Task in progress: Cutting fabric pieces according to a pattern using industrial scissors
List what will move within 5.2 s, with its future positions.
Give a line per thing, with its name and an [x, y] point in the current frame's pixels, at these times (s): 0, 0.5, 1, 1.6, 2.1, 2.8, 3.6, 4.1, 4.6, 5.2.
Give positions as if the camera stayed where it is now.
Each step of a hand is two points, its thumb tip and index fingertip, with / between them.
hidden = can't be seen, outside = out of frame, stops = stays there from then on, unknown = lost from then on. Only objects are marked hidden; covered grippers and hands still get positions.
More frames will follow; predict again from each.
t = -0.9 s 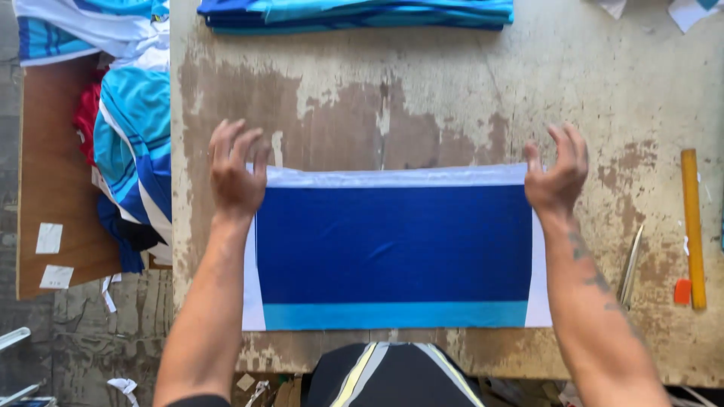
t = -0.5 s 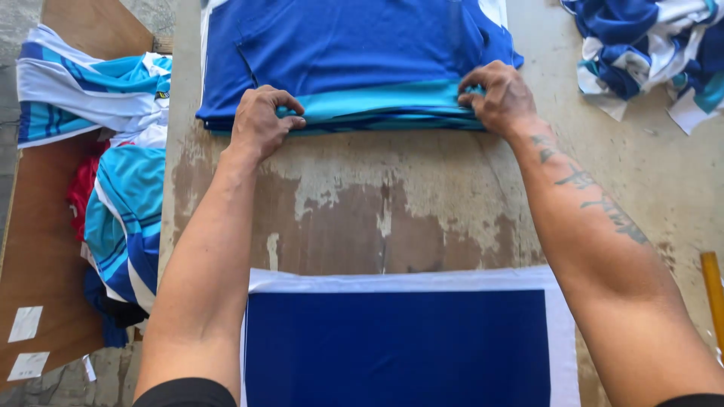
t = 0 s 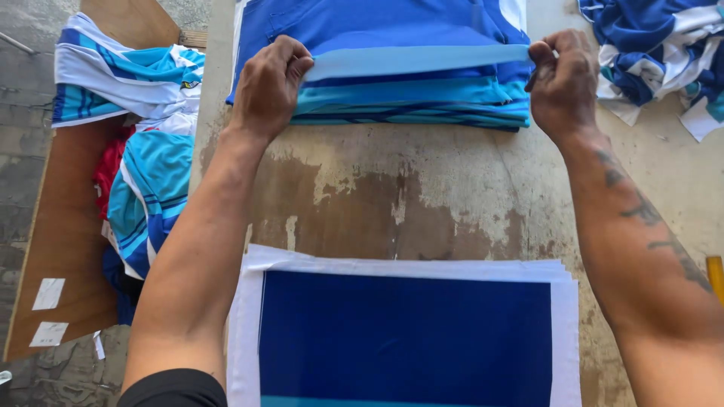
blue sleeve piece with turquoise hem: [402, 36] [417, 305] [412, 351] [410, 367] [411, 357] [408, 352] [404, 361] [402, 352] [413, 358] [413, 358]
left hand: [309, 58]/[304, 61] [307, 325]/[321, 322] [309, 406]/[316, 406] outside [277, 376]/[274, 375] [308, 402]/[290, 405] [307, 397]/[294, 390] [289, 364]/[289, 343] [287, 402]/[283, 381] outside
right hand: [541, 43]/[541, 56] [544, 335]/[533, 329] outside/[513, 404] outside [539, 406]/outside [507, 405]/outside outside outside/[530, 397] outside/[541, 403] outside

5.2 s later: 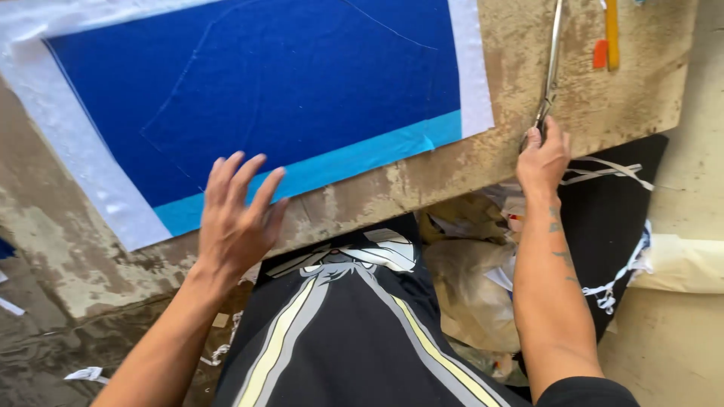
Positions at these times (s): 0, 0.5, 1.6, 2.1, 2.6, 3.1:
blue sleeve piece with turquoise hem: [300, 90] [300, 90] [300, 90] [312, 129] [322, 128] [332, 139]
large metal scissors: [549, 90] [556, 93] [569, 149] [562, 152] [568, 160] [532, 189]
left hand: [286, 196]/[284, 170] [412, 153]/[412, 134] unknown
right hand: [535, 129]/[548, 117] [533, 145]/[549, 115] [559, 196]/[563, 156] [555, 198]/[554, 156] [557, 207]/[558, 160] [555, 227]/[526, 189]

